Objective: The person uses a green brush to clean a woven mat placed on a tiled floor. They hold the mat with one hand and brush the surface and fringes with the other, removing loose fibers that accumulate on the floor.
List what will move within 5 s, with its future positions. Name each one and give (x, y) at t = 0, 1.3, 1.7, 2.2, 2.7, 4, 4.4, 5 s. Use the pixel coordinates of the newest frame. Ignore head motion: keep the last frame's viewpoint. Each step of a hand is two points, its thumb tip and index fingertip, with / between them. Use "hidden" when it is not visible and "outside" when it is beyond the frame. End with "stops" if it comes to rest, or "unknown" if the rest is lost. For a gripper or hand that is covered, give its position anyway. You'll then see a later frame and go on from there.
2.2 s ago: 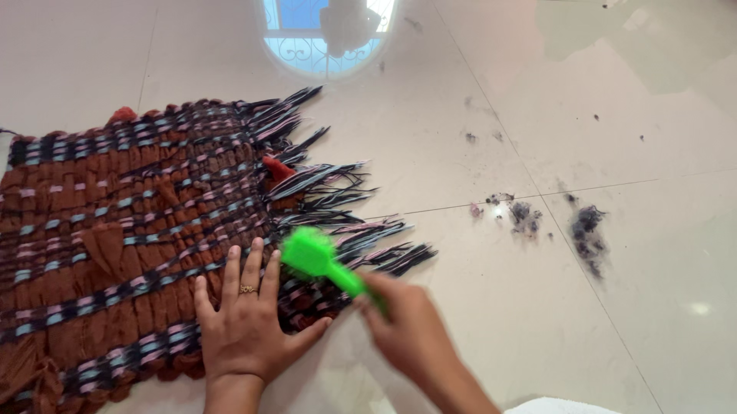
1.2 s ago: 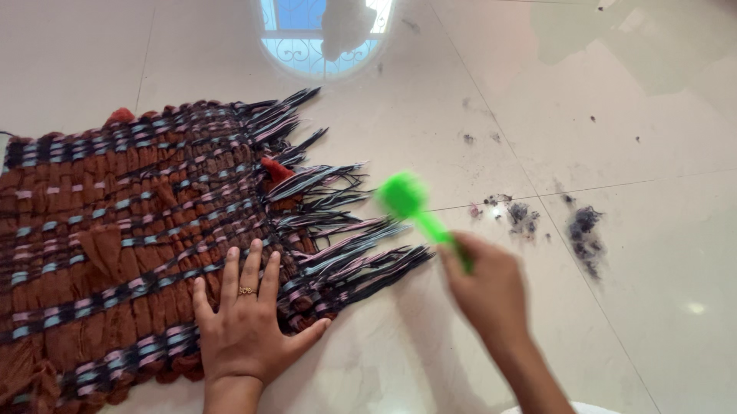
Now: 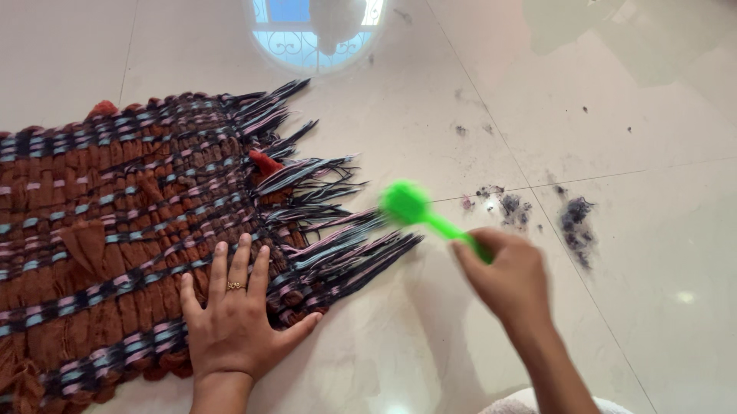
green scrub brush: (431, 219) (318, 270) (436, 185) (435, 197) (378, 219) (430, 179) (391, 206) (415, 199)
left hand: (317, 317)/(265, 245) (279, 286)/(248, 268) (268, 266)/(244, 227) (253, 267)/(241, 232) stops
right hand: (447, 248)/(455, 243) (354, 298)/(347, 289) (452, 211)/(459, 197) (439, 219)/(447, 202) (402, 234)/(407, 219) (453, 210)/(459, 198) (428, 231)/(420, 214) (434, 221)/(433, 210)

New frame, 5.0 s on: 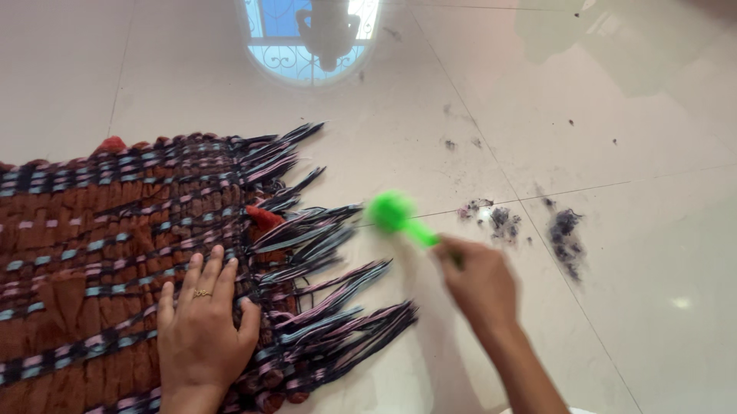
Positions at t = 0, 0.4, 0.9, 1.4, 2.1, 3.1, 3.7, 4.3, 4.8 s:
green scrub brush: (412, 228) (307, 282) (295, 280) (337, 233) (301, 271) (373, 242) (382, 215) (412, 203) (378, 215)
left hand: (243, 301)/(228, 262) (244, 302)/(229, 262) (243, 304)/(228, 264) (242, 302)/(227, 263) (259, 317)/(240, 285) (269, 304)/(245, 250) (267, 304)/(242, 253) stops
right hand: (433, 250)/(430, 239) (346, 300)/(345, 291) (332, 308)/(331, 293) (370, 258)/(372, 240) (338, 286)/(340, 279) (392, 250)/(405, 243) (410, 250)/(399, 222) (421, 234)/(423, 215) (404, 239)/(407, 223)

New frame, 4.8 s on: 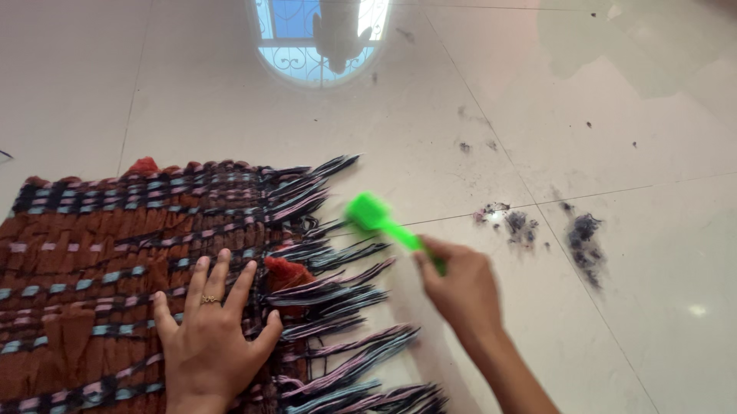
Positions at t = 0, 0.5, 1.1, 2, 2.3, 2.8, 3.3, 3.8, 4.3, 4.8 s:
green scrub brush: (391, 228) (383, 255) (383, 231) (316, 257) (405, 222) (363, 226) (333, 231) (320, 213) (457, 192) (492, 211)
brown woven fringed mat: (142, 300) (143, 301) (143, 298) (166, 304) (166, 297) (168, 295) (166, 290) (175, 285) (176, 287) (190, 269)
left hand: (273, 316)/(251, 262) (269, 312)/(248, 260) (267, 308)/(246, 258) (291, 302)/(250, 270) (285, 277)/(255, 233) (283, 283)/(256, 237) (286, 293)/(273, 245) (292, 295)/(283, 245) (290, 294)/(280, 244) (295, 264)/(276, 245)
right hand: (419, 253)/(422, 236) (421, 269)/(422, 267) (401, 249)/(409, 236) (350, 281)/(348, 261) (436, 236)/(441, 228) (402, 250)/(401, 230) (373, 260)/(370, 240) (353, 249)/(345, 219) (477, 220)/(479, 202) (543, 229)/(525, 239)

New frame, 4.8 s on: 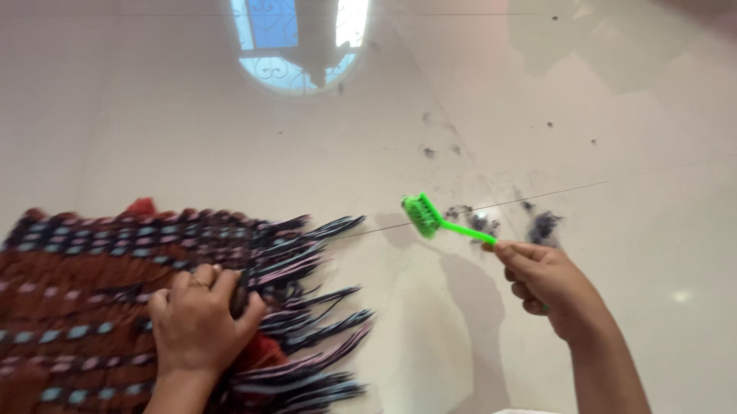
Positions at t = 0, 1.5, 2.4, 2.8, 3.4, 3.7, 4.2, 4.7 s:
green scrub brush: (451, 228) (463, 244) (469, 235) (466, 242) (460, 251) (460, 251) (457, 251) (468, 240)
brown woven fringed mat: (127, 324) (148, 309) stops
left hand: (253, 297)/(231, 276) (392, 220)/(388, 219) (425, 210)/(417, 204) (443, 235)/(437, 225) (414, 229)/(412, 228) (418, 224)/(415, 226) (421, 228)/(412, 230) (448, 234)/(450, 219)
right hand: (499, 245)/(484, 254) (476, 255)/(464, 247) (482, 245)/(468, 239) (482, 254)/(472, 246) (479, 265)/(463, 261) (477, 264)/(465, 258) (474, 259)/(463, 251) (488, 256)/(481, 246)

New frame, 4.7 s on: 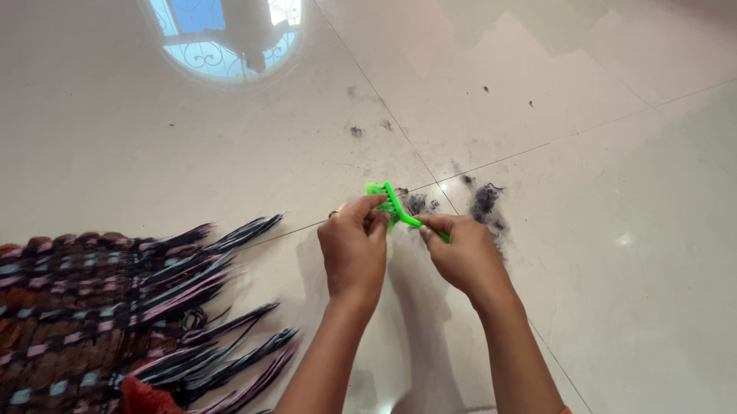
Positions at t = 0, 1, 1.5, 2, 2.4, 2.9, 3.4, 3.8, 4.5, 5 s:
green scrub brush: (405, 217) (408, 212) (428, 201) (405, 206) (294, 224) (88, 381) (115, 293) (232, 269) (269, 284) (252, 257)
brown woven fringed mat: (71, 329) (71, 329) (71, 329) (71, 329) (71, 329) (71, 329) (96, 349) (138, 310) (180, 299) (145, 290)
left hand: (381, 215)/(382, 198) (373, 210)/(365, 183) (372, 218)/(371, 218) (337, 224)/(327, 208) (164, 248)/(163, 229) outside outside (17, 353)/outside (106, 351)/(117, 288) (127, 305)/(62, 290)
right hand: (426, 233)/(420, 223) (424, 225)/(416, 216) (441, 215)/(436, 205) (419, 218)/(413, 207) (294, 243)/(310, 224) (99, 408)/(90, 358) (129, 313)/(119, 272) (224, 291)/(232, 246) (256, 309)/(280, 274) (250, 299)/(257, 255)

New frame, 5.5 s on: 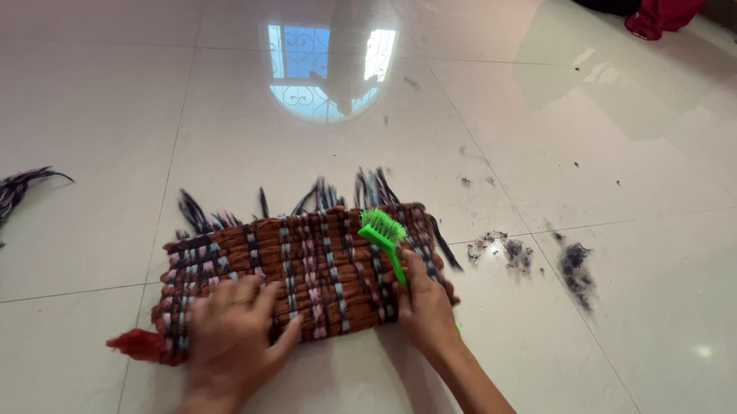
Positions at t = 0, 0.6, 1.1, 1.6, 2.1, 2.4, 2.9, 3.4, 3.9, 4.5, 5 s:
green scrub brush: (390, 251) (339, 296) (323, 334) (290, 362) (315, 332) (460, 273) (287, 347) (259, 359) (244, 340) (249, 329) (254, 299)
brown woven fringed mat: (302, 278) (340, 257) (344, 255) stops
left hand: (293, 326)/(269, 286) (249, 351)/(225, 315) (264, 367)/(236, 312) (262, 373)/(230, 311) (265, 368)/(229, 310) (266, 367)/(228, 308) (263, 372)/(226, 312) (264, 369)/(230, 321) (263, 373)/(225, 326) (264, 369)/(220, 312) (259, 365)/(215, 307)
right hand: (400, 283)/(400, 251) (346, 314)/(346, 283) (329, 350)/(331, 331) (307, 373)/(305, 346) (324, 355)/(325, 327) (468, 282)/(479, 267) (316, 351)/(317, 330) (292, 381)/(281, 356) (286, 362)/(276, 326) (289, 357)/(287, 337) (284, 352)/(281, 335)

